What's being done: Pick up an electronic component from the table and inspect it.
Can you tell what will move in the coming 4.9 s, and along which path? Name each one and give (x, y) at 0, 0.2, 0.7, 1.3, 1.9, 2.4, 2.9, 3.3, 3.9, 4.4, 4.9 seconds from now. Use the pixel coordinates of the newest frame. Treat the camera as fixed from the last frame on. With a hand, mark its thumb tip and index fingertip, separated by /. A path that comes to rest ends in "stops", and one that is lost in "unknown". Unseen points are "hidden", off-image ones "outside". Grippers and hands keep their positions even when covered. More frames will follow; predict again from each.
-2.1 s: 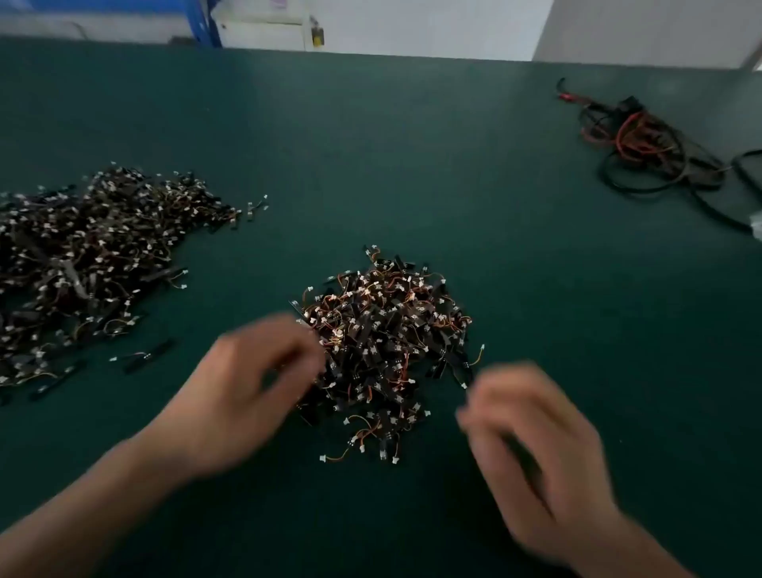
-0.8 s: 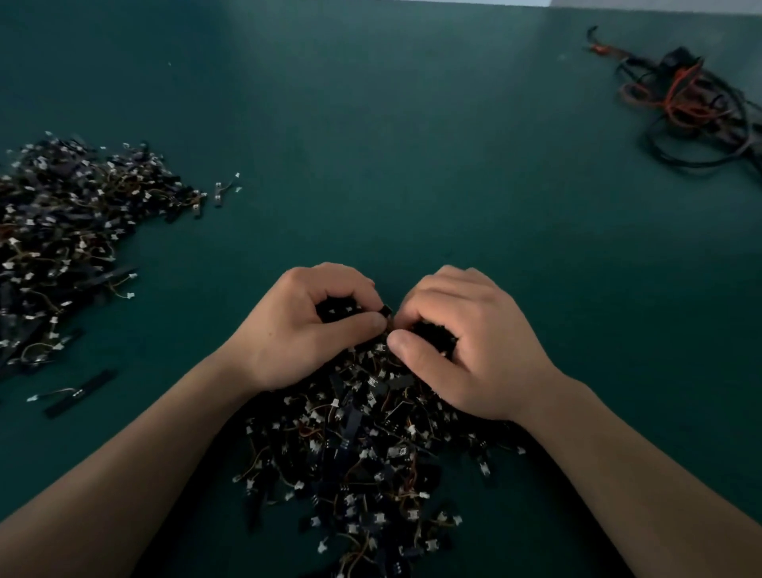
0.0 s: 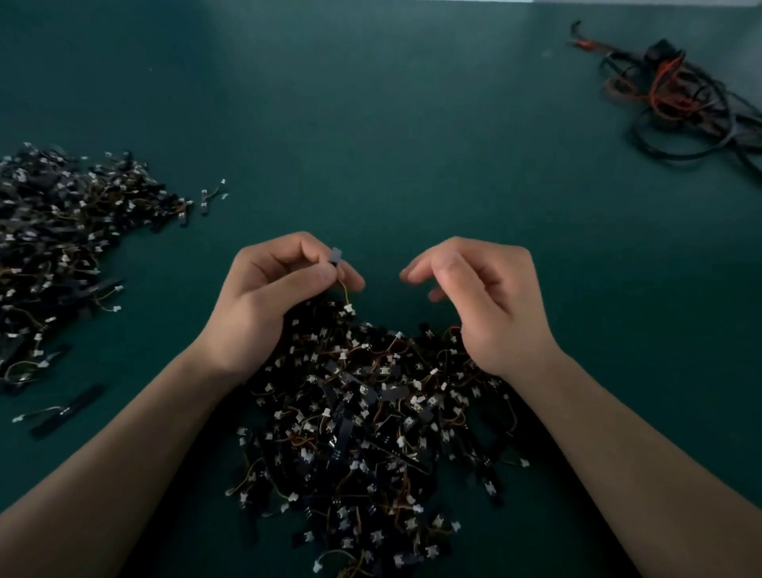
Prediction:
small black circuit strip with wire: (337, 262) (360, 296) (396, 262) (390, 269) (385, 279) (384, 286) (384, 293) (411, 241) (445, 246) (475, 251) (475, 251)
small black circuit strip with wire: hidden hidden hidden hidden hidden hidden hidden hidden (383, 321) (386, 281) (384, 273)
left hand: (330, 269)/(335, 285) (357, 302)/(355, 311) (384, 265)/(387, 268) (360, 255)/(367, 253) (372, 277)/(353, 304) (372, 280)/(350, 308) (374, 287)/(347, 312) (363, 300)/(392, 290) (388, 309)/(388, 311) (378, 277)/(375, 277) (375, 274)/(363, 297)
right hand: (442, 246)/(409, 274) (415, 269)/(403, 309) (411, 237)/(395, 298) (406, 264)/(406, 299) (399, 271)/(400, 302) (395, 278)/(402, 307) (393, 289)/(405, 317) (425, 253)/(441, 296) (415, 254)/(406, 295) (397, 271)/(397, 307) (399, 271)/(405, 296)

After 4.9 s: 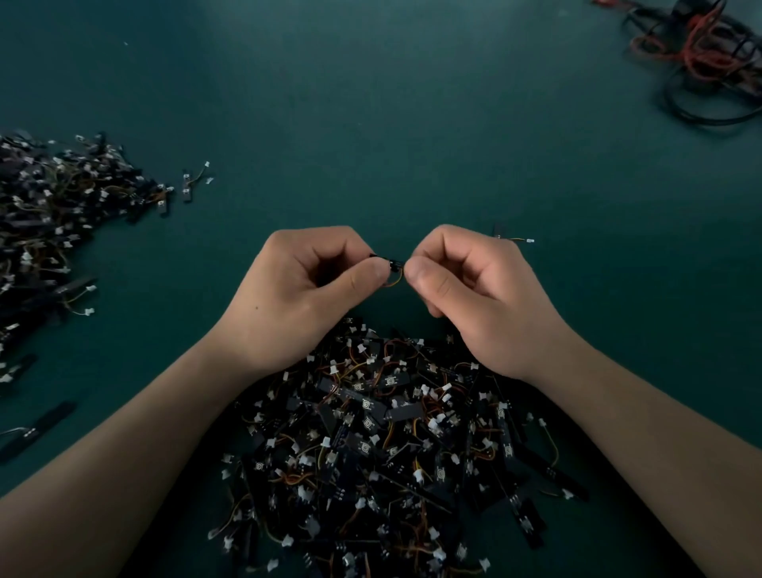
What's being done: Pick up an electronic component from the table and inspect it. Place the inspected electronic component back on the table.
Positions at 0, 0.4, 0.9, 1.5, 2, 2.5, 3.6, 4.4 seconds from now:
small black circuit strip with wire: (392, 265) (396, 266) (392, 286) (416, 252) (510, 229) stops
small black circuit strip with wire: hidden hidden hidden hidden hidden (412, 282) (393, 267) (394, 274)
left hand: (382, 265)/(368, 293) (376, 255)/(364, 288) (377, 280)/(334, 307) (359, 306)/(401, 309) (389, 342)/(405, 350) (384, 281)/(391, 292) (379, 264)/(356, 292) (374, 272)/(351, 303)
right hand: (410, 262)/(417, 290) (412, 271)/(415, 304) (404, 287)/(415, 318) (436, 263)/(463, 314) (423, 249)/(424, 302) (423, 248)/(427, 293) (407, 255)/(423, 298) (407, 266)/(415, 300)

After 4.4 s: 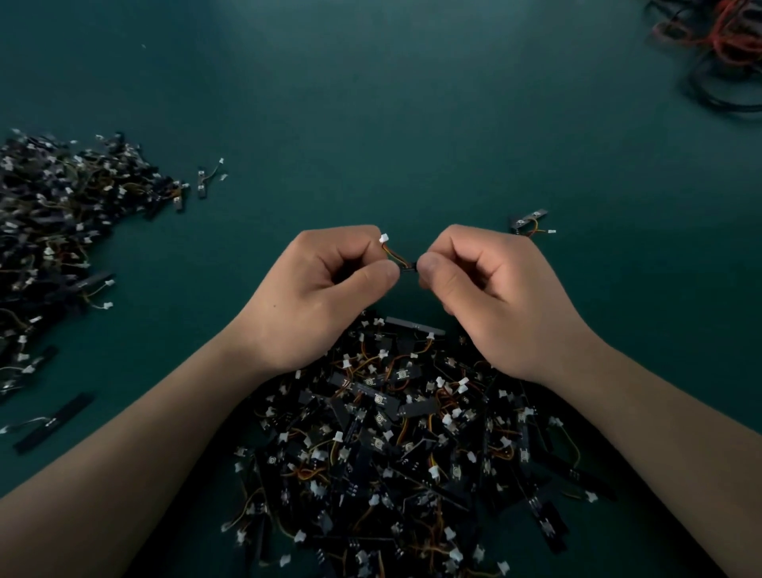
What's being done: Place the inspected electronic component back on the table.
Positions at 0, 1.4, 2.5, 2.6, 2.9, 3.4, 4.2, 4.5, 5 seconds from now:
small black circuit strip with wire: (408, 266) (536, 224) stops
small black circuit strip with wire: (414, 325) hidden (424, 298) (412, 284) (418, 301) (412, 268) (407, 275) (406, 280) (439, 234)
left hand: (388, 265)/(365, 297) (410, 329)/(421, 316) (408, 274)/(382, 310) (399, 262)/(373, 300) (417, 305)/(377, 328) (402, 253)/(385, 294) (395, 275)/(370, 298) (393, 279)/(370, 302) (356, 286)/(401, 277)
right hand: (422, 259)/(430, 293) (441, 244)/(421, 246) (428, 250)/(430, 280) (425, 267)/(421, 289) (412, 275)/(431, 305) (425, 262)/(431, 294) (421, 269)/(436, 297) (420, 277)/(436, 301) (458, 245)/(492, 296)

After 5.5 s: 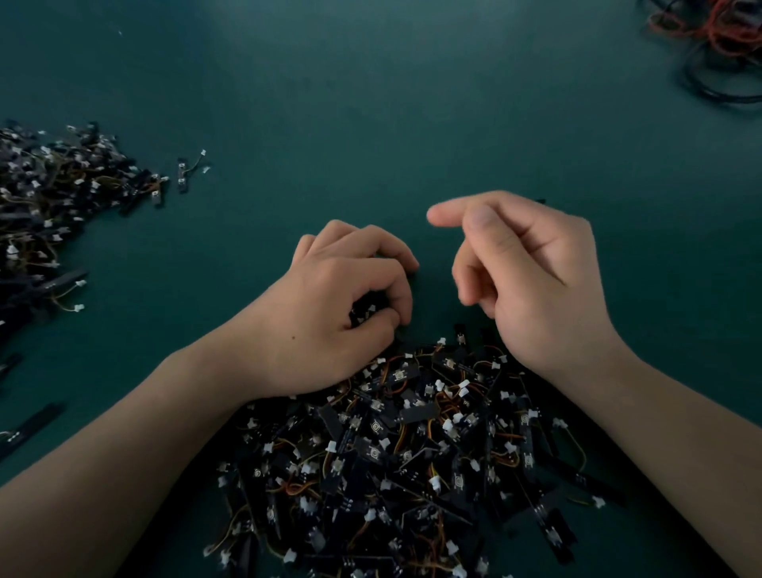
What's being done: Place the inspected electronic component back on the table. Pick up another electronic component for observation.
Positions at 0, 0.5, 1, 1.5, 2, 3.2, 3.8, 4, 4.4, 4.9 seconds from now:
small black circuit strip with wire: hidden (400, 320) (402, 258) (400, 246) (404, 266) (402, 276) (398, 225) (397, 208) stops
small black circuit strip with wire: hidden hidden hidden hidden hidden hidden hidden hidden (386, 307) (402, 266)
left hand: (389, 310)/(405, 323) (387, 301)/(403, 312) (384, 252)/(390, 257) (390, 252)/(370, 280) (385, 261)/(391, 305) (394, 268)/(403, 306) (372, 352)/(413, 348) (393, 338)/(398, 341) (402, 265)/(399, 271) (388, 245)/(382, 255)
right hand: (477, 204)/(433, 216) (449, 222)/(423, 255) (420, 254)/(418, 293) (425, 253)/(431, 283) (424, 258)/(431, 286) (414, 273)/(436, 302) (472, 209)/(434, 225) (433, 243)/(417, 273) (398, 282)/(419, 313) (407, 278)/(424, 299)

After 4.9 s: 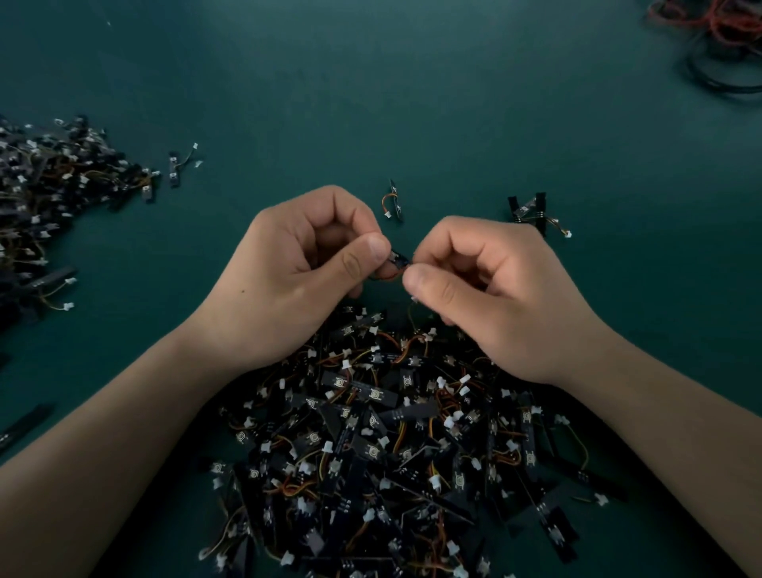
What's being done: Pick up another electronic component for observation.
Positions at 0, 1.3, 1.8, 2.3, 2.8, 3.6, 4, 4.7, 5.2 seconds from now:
small black circuit strip with wire: (400, 261) (404, 268) (449, 181) (432, 211) stops
small black circuit strip with wire: hidden hidden hidden (410, 315) (403, 264) (403, 257) (474, 159) (526, 225) (526, 225)
left hand: (386, 240)/(380, 250) (389, 261)/(375, 286) (397, 280)/(406, 284) (405, 290)/(406, 298) (392, 252)/(377, 272) (386, 251)/(387, 254) (391, 343)/(413, 333) (402, 267)/(394, 266) (400, 294)/(382, 278)
right hand: (405, 274)/(423, 295) (420, 263)/(429, 292) (465, 224)/(451, 271) (432, 242)/(446, 300) (419, 255)/(430, 289) (419, 255)/(426, 288) (492, 182)/(483, 219) (424, 247)/(437, 312) (413, 277)/(422, 295)

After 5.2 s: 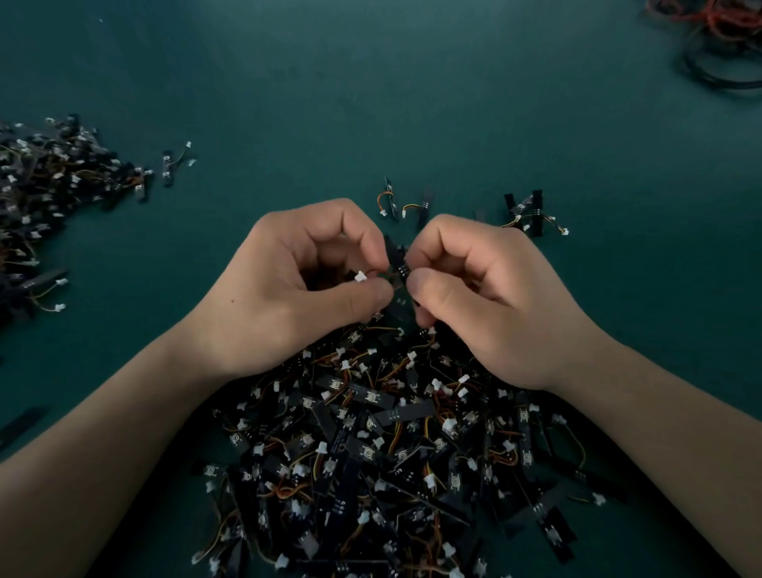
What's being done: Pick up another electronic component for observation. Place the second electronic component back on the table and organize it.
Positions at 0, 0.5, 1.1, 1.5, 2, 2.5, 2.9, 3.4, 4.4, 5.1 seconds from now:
small black circuit strip with wire: (425, 210) (425, 210) (425, 210) (424, 173) (419, 178) stops
small black circuit strip with wire: (401, 265) (425, 250) (450, 202) (466, 170) stops
small black circuit strip with wire: hidden (427, 281) (427, 281) (437, 289) (445, 305) (419, 243) (390, 252) (400, 253) (402, 260) (401, 260)
left hand: (395, 293)/(377, 277) (358, 280)/(359, 290) (410, 306)/(419, 304) (407, 309)/(419, 304) (408, 321)/(434, 312) (384, 261)/(401, 235) (362, 224)/(371, 260) (381, 248)/(380, 243) (390, 251)/(376, 275) (387, 255)/(376, 267)
right hand: (409, 276)/(417, 294) (460, 237)/(467, 265) (452, 213)/(416, 247) (450, 212)/(415, 197) (459, 213)/(425, 199) (421, 251)/(412, 263) (408, 258)/(386, 249) (422, 246)/(430, 289) (417, 256)/(430, 292) (417, 256)/(432, 289)

